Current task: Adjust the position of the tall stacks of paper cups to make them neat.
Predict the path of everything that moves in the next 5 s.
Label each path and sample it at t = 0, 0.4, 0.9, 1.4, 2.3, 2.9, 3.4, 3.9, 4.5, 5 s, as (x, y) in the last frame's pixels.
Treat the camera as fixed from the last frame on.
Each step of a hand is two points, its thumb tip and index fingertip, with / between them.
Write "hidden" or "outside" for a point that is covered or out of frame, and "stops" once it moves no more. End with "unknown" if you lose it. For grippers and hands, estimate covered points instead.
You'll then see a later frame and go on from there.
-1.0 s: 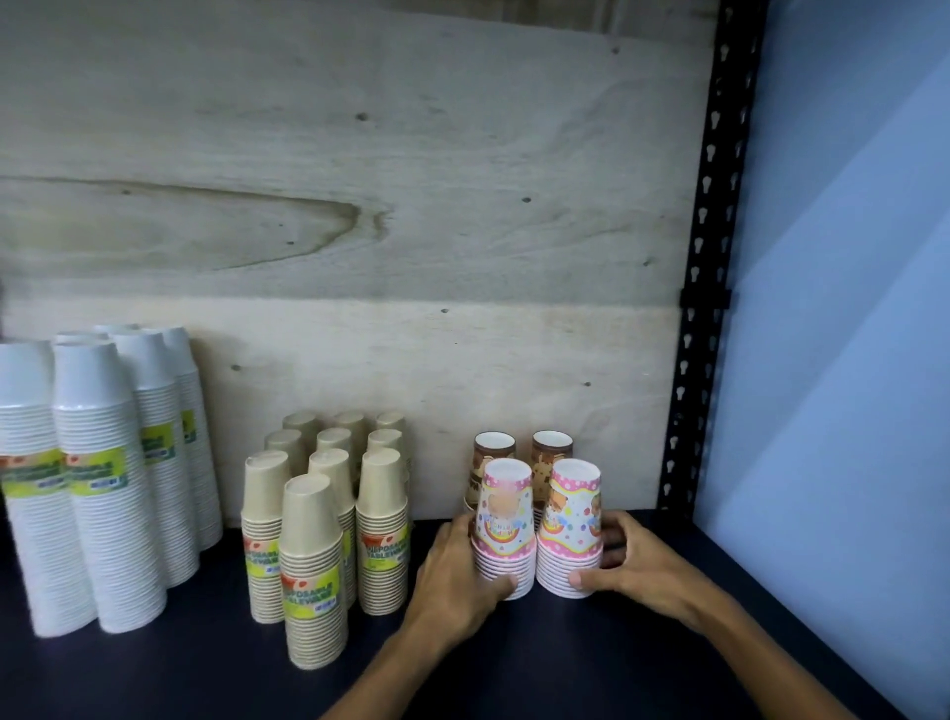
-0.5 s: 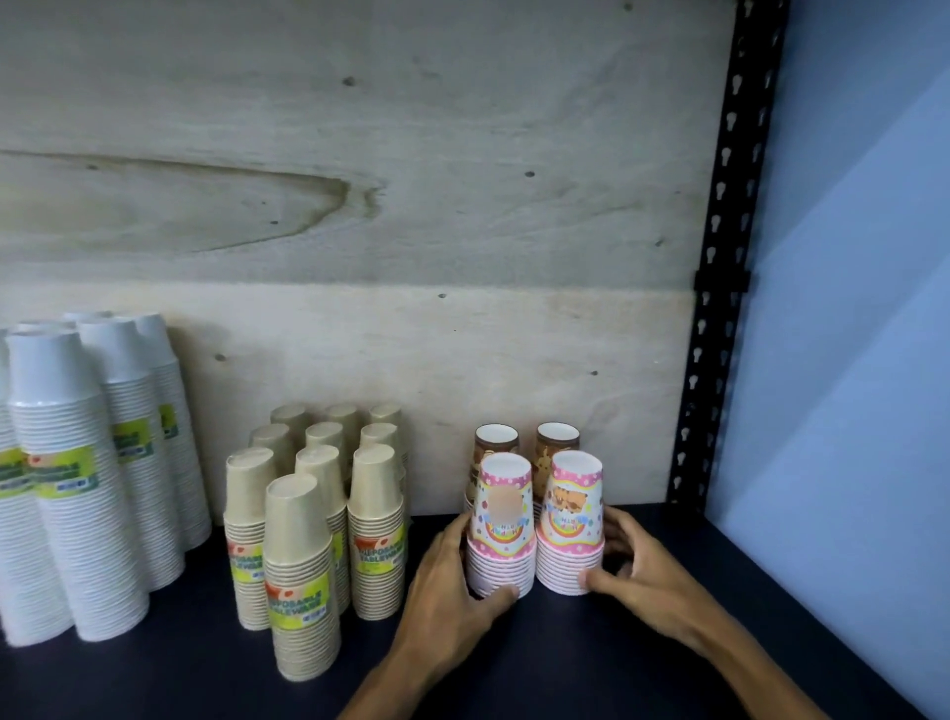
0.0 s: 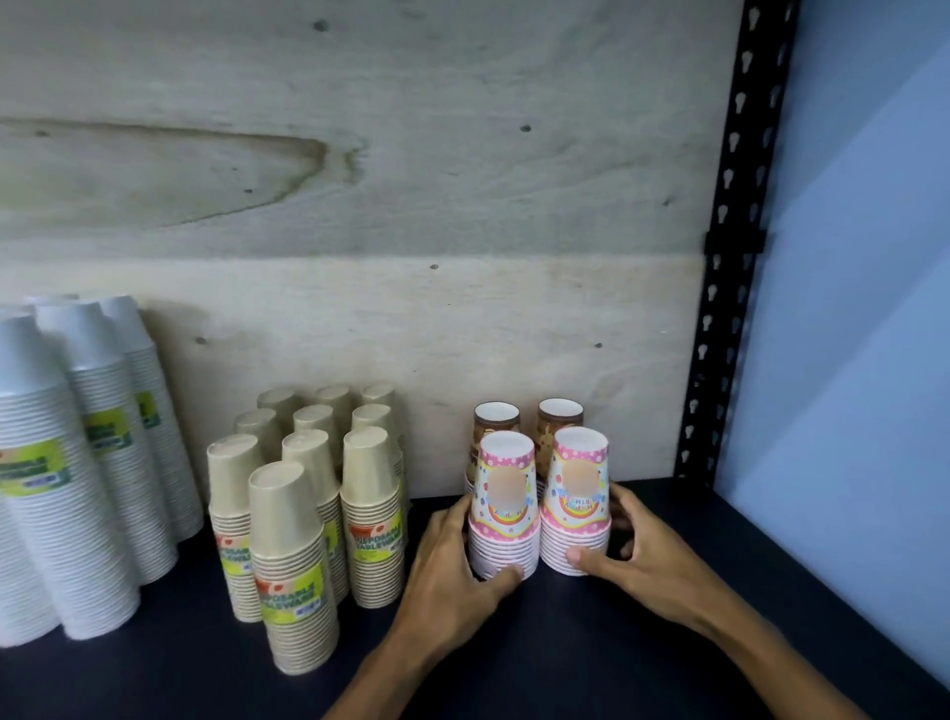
left hand: (521, 569)/(475, 485) (534, 572)/(490, 466) (544, 570)/(484, 466) (507, 520)/(453, 426) (251, 596)/(267, 489) (259, 594)/(280, 491) (205, 628)/(218, 540) outside (6, 625)/(72, 521) (22, 622)/(78, 551)
right hand: (569, 554)/(587, 475) (558, 547)/(567, 473) (565, 548)/(564, 489) (610, 496)/(622, 444) (358, 588)/(396, 472) (360, 581)/(374, 483) (382, 597)/(409, 553) outside/(38, 660) (10, 615)/(131, 471) (35, 601)/(136, 480)

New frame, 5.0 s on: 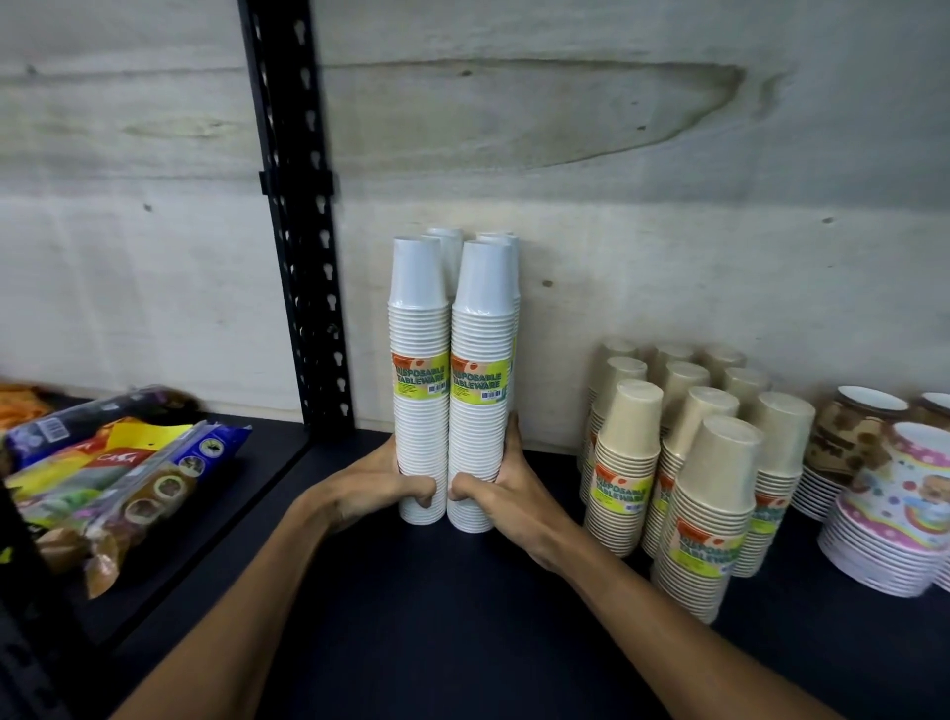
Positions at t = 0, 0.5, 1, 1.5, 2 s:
left hand: (417, 506)/(450, 457) (424, 510)/(434, 425) (433, 504)/(416, 415) (430, 507)/(431, 426) (429, 511)/(434, 431)

